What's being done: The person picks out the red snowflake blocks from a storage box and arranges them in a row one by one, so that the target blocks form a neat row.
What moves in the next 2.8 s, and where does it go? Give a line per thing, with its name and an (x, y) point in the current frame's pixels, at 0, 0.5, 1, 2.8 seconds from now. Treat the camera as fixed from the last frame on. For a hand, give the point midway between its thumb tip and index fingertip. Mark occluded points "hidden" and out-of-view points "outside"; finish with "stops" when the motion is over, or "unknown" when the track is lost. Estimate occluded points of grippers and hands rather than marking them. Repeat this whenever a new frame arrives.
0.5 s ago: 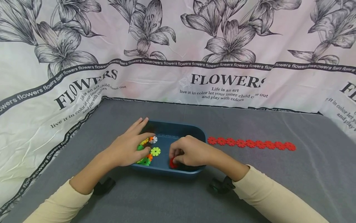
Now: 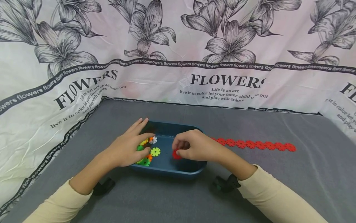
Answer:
red snowflake block: (177, 154) (191, 141) (202, 138) (256, 138)
right hand: (179, 152) (194, 138) (204, 133) (255, 128)

